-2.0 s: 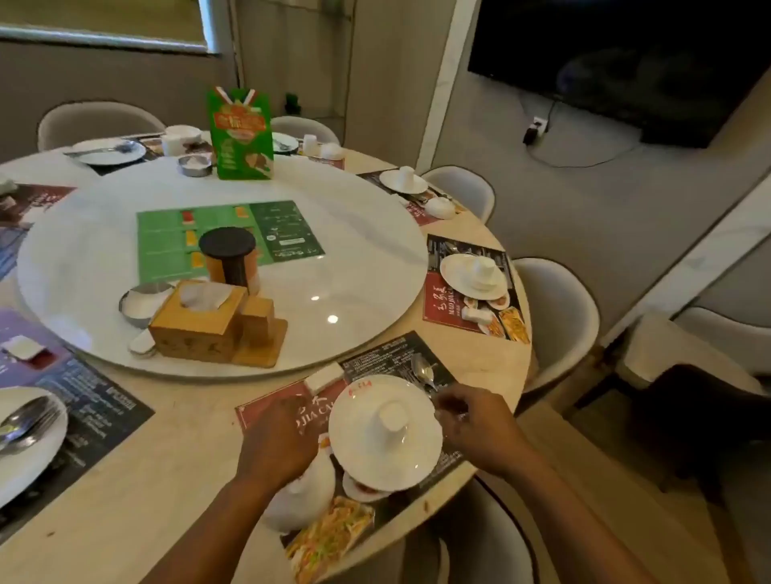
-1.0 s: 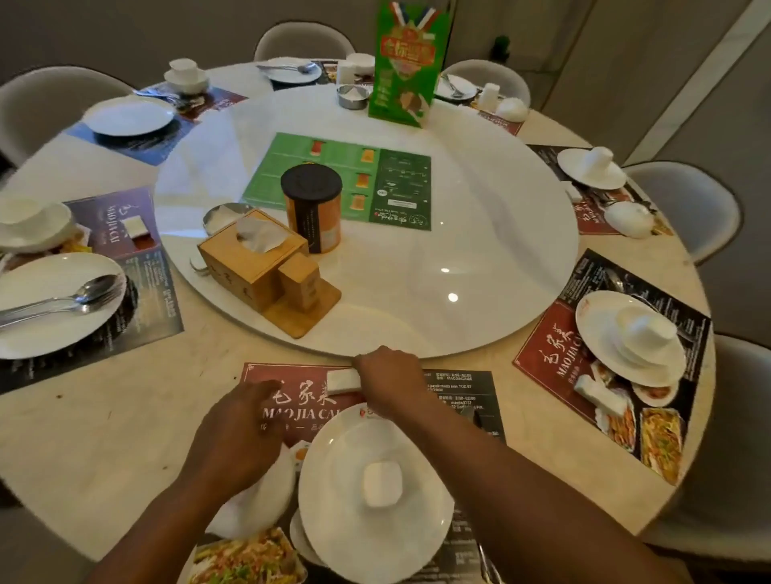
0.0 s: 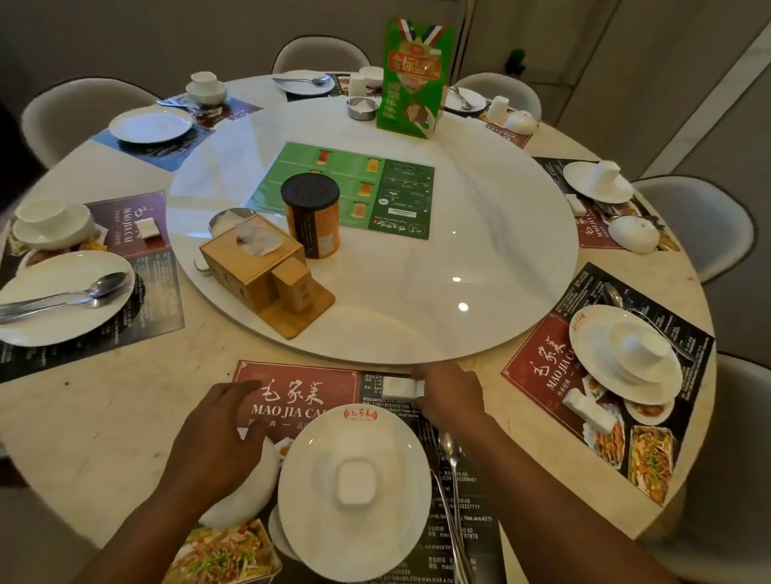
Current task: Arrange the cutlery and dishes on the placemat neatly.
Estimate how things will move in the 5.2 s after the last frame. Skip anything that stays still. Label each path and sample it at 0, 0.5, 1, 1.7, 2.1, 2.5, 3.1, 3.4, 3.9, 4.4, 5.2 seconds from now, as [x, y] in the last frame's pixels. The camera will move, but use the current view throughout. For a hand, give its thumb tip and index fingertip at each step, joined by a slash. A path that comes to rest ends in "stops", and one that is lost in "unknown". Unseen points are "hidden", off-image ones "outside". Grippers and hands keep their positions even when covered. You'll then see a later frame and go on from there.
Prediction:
white bowl: [239, 485] [239, 485] [236, 475] [220, 448] [247, 389] [268, 391] [263, 387] stops
small white cup: [355, 480] [355, 480] [355, 480] [355, 480] [355, 480] [355, 480] [355, 480] [355, 480] [355, 480] [355, 480] [369, 454]
left hand: [265, 418]/[257, 380] [248, 425]/[237, 385] [215, 434]/[209, 403] [187, 454]/[200, 413] [206, 384]/[218, 357] [228, 379]/[229, 363] [220, 371]/[223, 358] [230, 422]/[228, 425] [289, 486]/[295, 465] [272, 482]/[270, 471] [291, 442]/[290, 416]
right hand: [417, 398]/[411, 376] [415, 399]/[411, 374] [343, 388]/[348, 358] [192, 497]/[226, 404] [246, 358]/[261, 362] [289, 374]/[292, 354] [311, 366]/[317, 346] [421, 424]/[416, 416] [421, 493]/[417, 468] [405, 483]/[404, 453] [346, 490]/[371, 427]

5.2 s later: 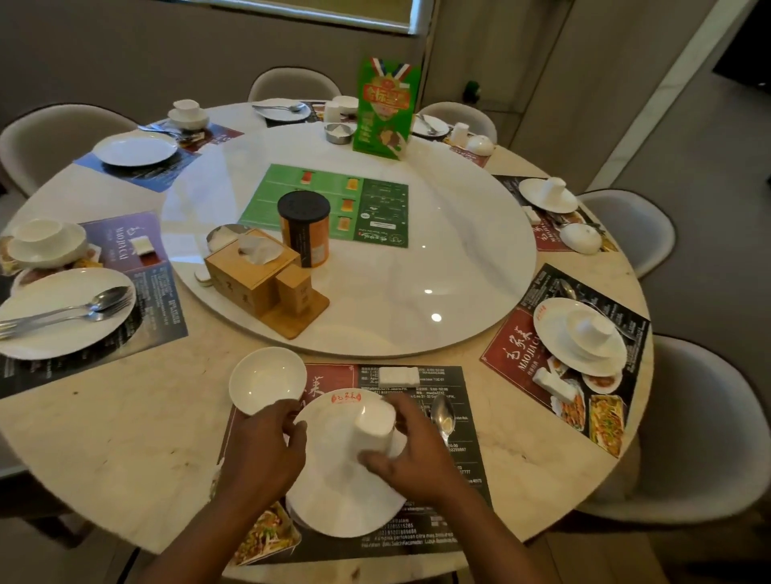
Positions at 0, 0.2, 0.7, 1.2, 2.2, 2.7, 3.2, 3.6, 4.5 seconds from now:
small white cup: [375, 427] [433, 394] [459, 369] stops
metal spoon: [445, 427] [445, 427] [445, 427] [445, 427] [479, 461] [479, 462] [432, 463] [325, 462] [313, 454]
metal fork: [429, 451] [429, 451] [429, 451] [429, 451] [471, 457] [511, 458] [479, 445] [375, 460] [373, 460]
left hand: [306, 421]/[302, 400] [341, 406]/[337, 382] [376, 418]/[369, 390] [406, 419]/[400, 401] [446, 455]/[449, 452] [456, 449]/[449, 430] [415, 459]/[407, 434] [330, 453]/[317, 436] [326, 449]/[309, 429]
right hand: [359, 455]/[376, 402] [422, 414]/[441, 359] [460, 388]/[453, 340] [463, 371]/[465, 346] [459, 445]/[465, 455] [503, 451]/[505, 451] [472, 437]/[473, 431] [369, 451]/[372, 439] [371, 448]/[371, 449]

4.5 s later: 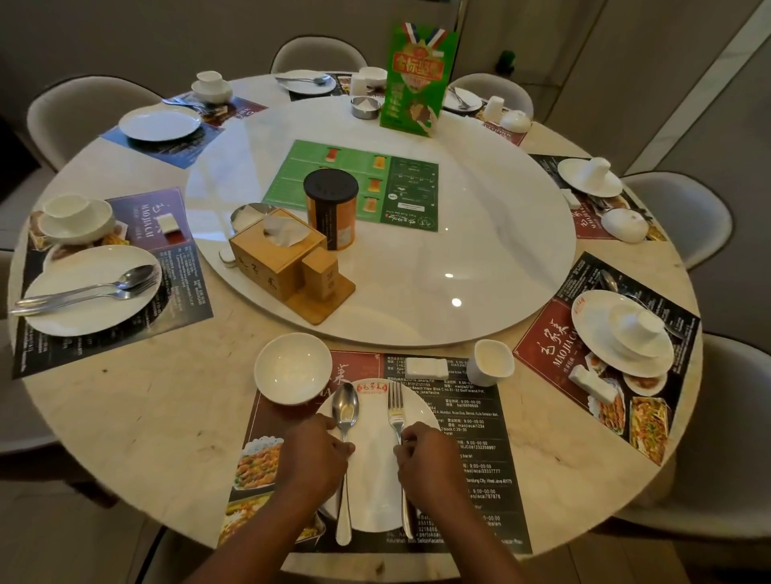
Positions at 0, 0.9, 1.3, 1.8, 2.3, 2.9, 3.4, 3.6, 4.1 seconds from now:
small white cup: [490, 362] [490, 362] [490, 362] [490, 362] [490, 362] [490, 362] [481, 381] stops
metal spoon: [345, 455] [382, 476] stops
left hand: [352, 440]/[335, 419] [310, 445]/[316, 443] [318, 440]/[324, 429] [319, 442]/[323, 429] [318, 442]/[325, 431] [373, 402]/[374, 385] [393, 407]/[390, 380] [395, 407]/[391, 381] [409, 405]/[407, 376]
right hand: [398, 442]/[398, 442] [441, 450]/[442, 430] [447, 450]/[449, 435] [448, 450]/[451, 434] [448, 451]/[450, 435] [481, 380]/[503, 333] [474, 399]/[488, 353] stops

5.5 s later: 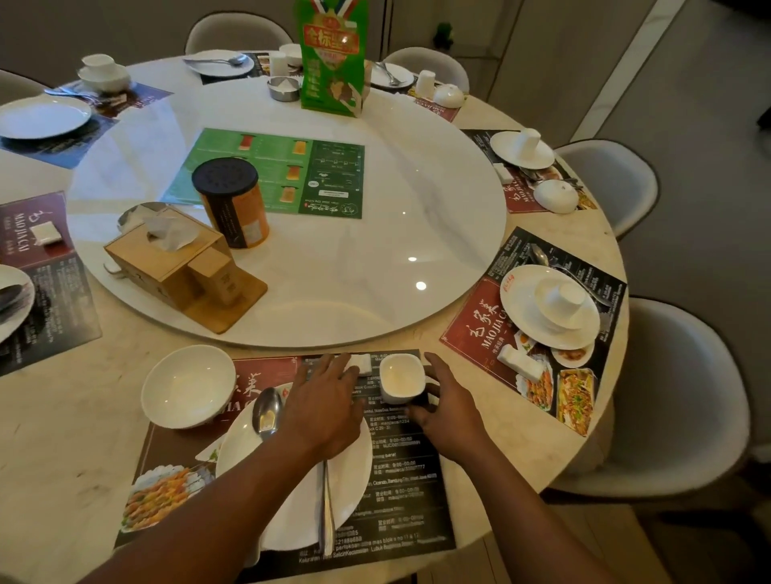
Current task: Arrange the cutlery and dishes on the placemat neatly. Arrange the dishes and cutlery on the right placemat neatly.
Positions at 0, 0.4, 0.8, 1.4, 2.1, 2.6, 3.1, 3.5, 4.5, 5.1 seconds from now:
white chopstick rest: [520, 361] [520, 361] [517, 359] [521, 289] [508, 239] [509, 246] [509, 246] [506, 252] stops
small white cup: [564, 299] [564, 299] [564, 299] [564, 299] [564, 299] [564, 299] [564, 299] [564, 299] [564, 299] [578, 282]
left hand: [368, 395]/[360, 363] [461, 374]/[454, 360] [531, 388]/[512, 369] [496, 313]/[484, 302] [512, 293]/[493, 280] [525, 290]/[506, 278] [528, 294]/[509, 281] [525, 299]/[504, 287] [541, 306]/[524, 293] [582, 308]/[547, 283]
right hand: [408, 407]/[417, 354] [525, 396]/[518, 380] [559, 380]/[524, 349] [532, 294]/[518, 264] [511, 241]/[518, 220] [512, 246]/[518, 230] [511, 249]/[517, 231] [508, 254]/[511, 226] [586, 288]/[551, 261] [587, 300]/[561, 272]

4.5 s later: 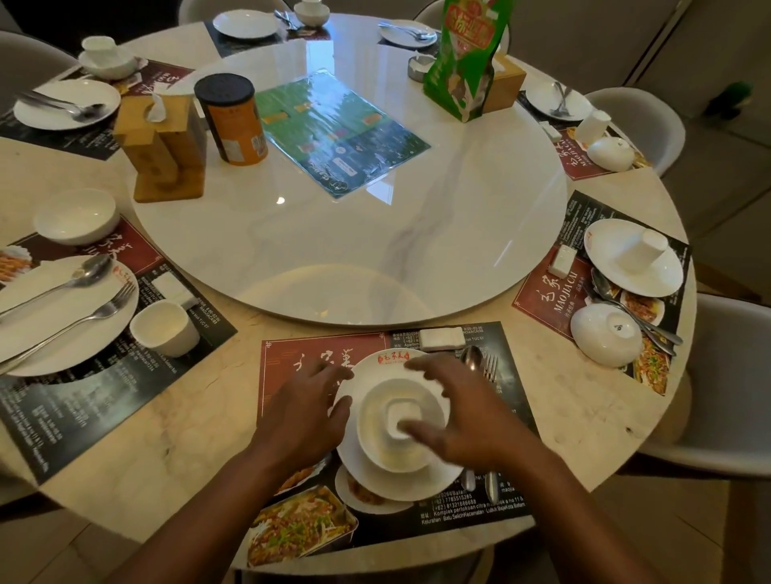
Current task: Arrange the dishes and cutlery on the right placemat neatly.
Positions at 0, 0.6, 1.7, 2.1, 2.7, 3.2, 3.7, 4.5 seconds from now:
small white cup: [404, 419] [414, 412] [290, 483] stops
white bowl: [400, 425] [391, 430] [396, 426] [394, 422] [381, 402] [289, 361] [289, 363] [295, 368]
left hand: [353, 397]/[354, 368] [380, 441]/[377, 378] [293, 518]/[293, 455] [285, 528]/[289, 439] [294, 390]/[306, 372] [260, 362]/[264, 345] [259, 364]/[262, 347] [385, 422]/[384, 381]
right hand: [400, 422]/[404, 358] [401, 441]/[395, 379] [271, 511]/[270, 442] [366, 454]/[403, 369] [348, 452]/[387, 348] [262, 406]/[296, 315] [261, 408]/[295, 317] [462, 413]/[474, 396]

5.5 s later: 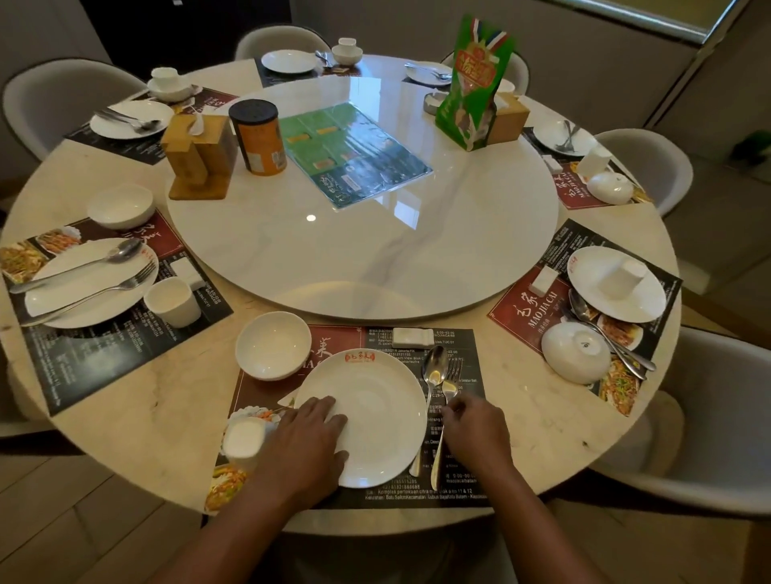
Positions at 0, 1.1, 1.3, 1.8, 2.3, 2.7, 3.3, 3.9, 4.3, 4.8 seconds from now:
metal spoon: [429, 400] [463, 393] [497, 398] [511, 412] [427, 401] [346, 422] [333, 417] [329, 415] [331, 414] [344, 433]
metal fork: [445, 419] [448, 422] [449, 418] [455, 412] [361, 402] [287, 401] [261, 392] [268, 388] [278, 391] [325, 406]
left hand: [349, 447]/[349, 408] [421, 406]/[420, 387] [455, 414]/[449, 407] [454, 407]/[460, 397] [370, 380]/[368, 365] [296, 386]/[291, 369] [275, 380]/[272, 363] [282, 373]/[278, 356] [292, 377]/[289, 361] [346, 389]/[340, 373]
right hand: [445, 405]/[446, 408] [461, 377]/[461, 382] [496, 384]/[496, 392] [505, 403]/[507, 392] [423, 391]/[427, 379] [346, 412]/[347, 402] [332, 411]/[334, 405] [328, 404]/[335, 393] [329, 404]/[334, 397] [337, 413]/[348, 398]

